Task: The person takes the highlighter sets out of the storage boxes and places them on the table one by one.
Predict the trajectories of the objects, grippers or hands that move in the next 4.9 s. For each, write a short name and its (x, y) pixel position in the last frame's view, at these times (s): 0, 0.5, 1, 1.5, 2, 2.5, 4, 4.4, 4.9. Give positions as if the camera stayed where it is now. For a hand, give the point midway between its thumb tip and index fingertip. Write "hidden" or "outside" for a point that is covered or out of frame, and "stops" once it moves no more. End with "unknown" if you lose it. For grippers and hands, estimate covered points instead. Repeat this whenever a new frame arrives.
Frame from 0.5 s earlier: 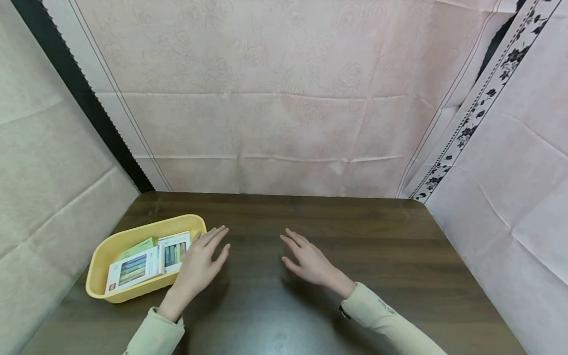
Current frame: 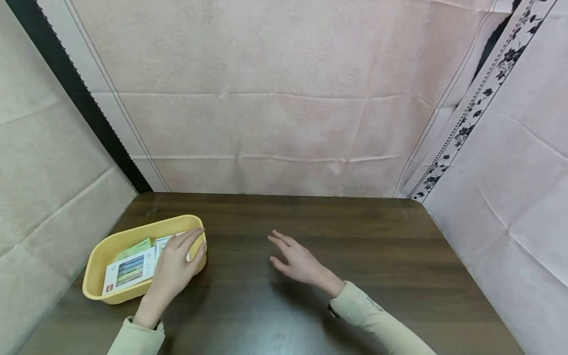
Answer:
left hand: (202, 238) (166, 245) (113, 251) (90, 246) (86, 245) (96, 248) (109, 248) stops
right hand: (267, 248) (254, 251) (246, 246) (236, 244) (225, 243) (213, 241) (178, 246) (172, 247) (158, 253)

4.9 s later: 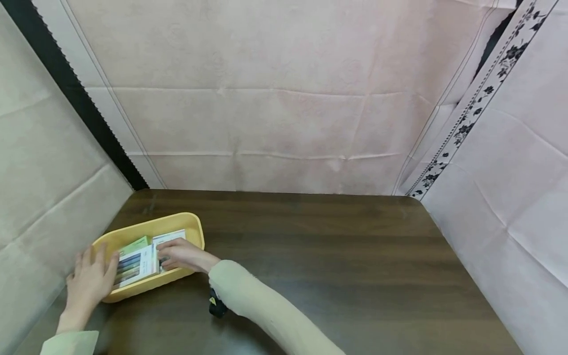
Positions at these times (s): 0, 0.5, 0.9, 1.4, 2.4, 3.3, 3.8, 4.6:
white highlighter set box: (130, 267) (130, 267) (130, 267) (130, 266) (140, 262) (146, 259) (151, 256) (157, 251)
right hand: (155, 251) (152, 254) (150, 255) (149, 258) (159, 253) (167, 249) (171, 244) (177, 239)

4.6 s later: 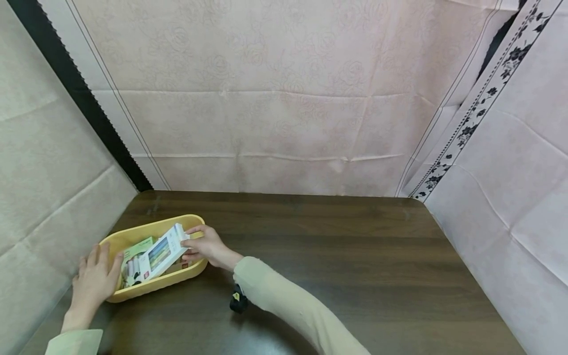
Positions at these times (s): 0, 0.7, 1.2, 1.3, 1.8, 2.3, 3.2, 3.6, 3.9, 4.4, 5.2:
white highlighter set box: (162, 251) (173, 246) (185, 242) (186, 240) (196, 240) (211, 239) (229, 237) (236, 240) (241, 243) stops
right hand: (181, 239) (197, 232) (209, 227) (212, 226) (222, 220) (235, 214) (250, 209) (254, 212) (257, 215) (260, 217) (258, 219)

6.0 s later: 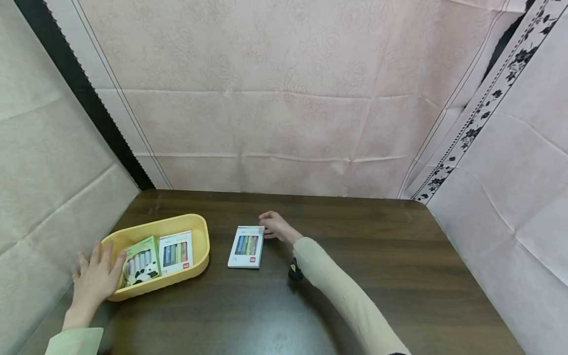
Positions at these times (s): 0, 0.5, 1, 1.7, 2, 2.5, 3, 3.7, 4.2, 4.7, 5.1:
right hand: (257, 220) (258, 219) (259, 219) (262, 217) (259, 215) (249, 215) (237, 218) (221, 221) (210, 226) (201, 230) (198, 232)

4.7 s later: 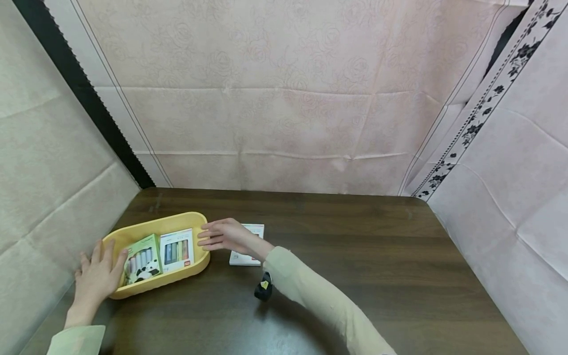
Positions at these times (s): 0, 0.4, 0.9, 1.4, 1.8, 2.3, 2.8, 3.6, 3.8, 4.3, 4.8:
right hand: (202, 228) (199, 230) (195, 231) (187, 234) (181, 237) (173, 241) (163, 246) (155, 249) (155, 249) (150, 252) (149, 252)

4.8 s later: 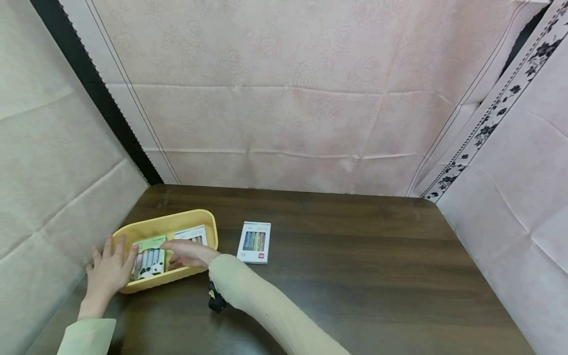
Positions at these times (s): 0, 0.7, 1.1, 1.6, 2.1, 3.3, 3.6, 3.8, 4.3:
white highlighter set box: (190, 245) (192, 244) (192, 244) (192, 248) (191, 249) (179, 252) (178, 250) stops
right hand: (158, 248) (149, 251) (154, 247) (173, 237) (181, 232) (183, 234) stops

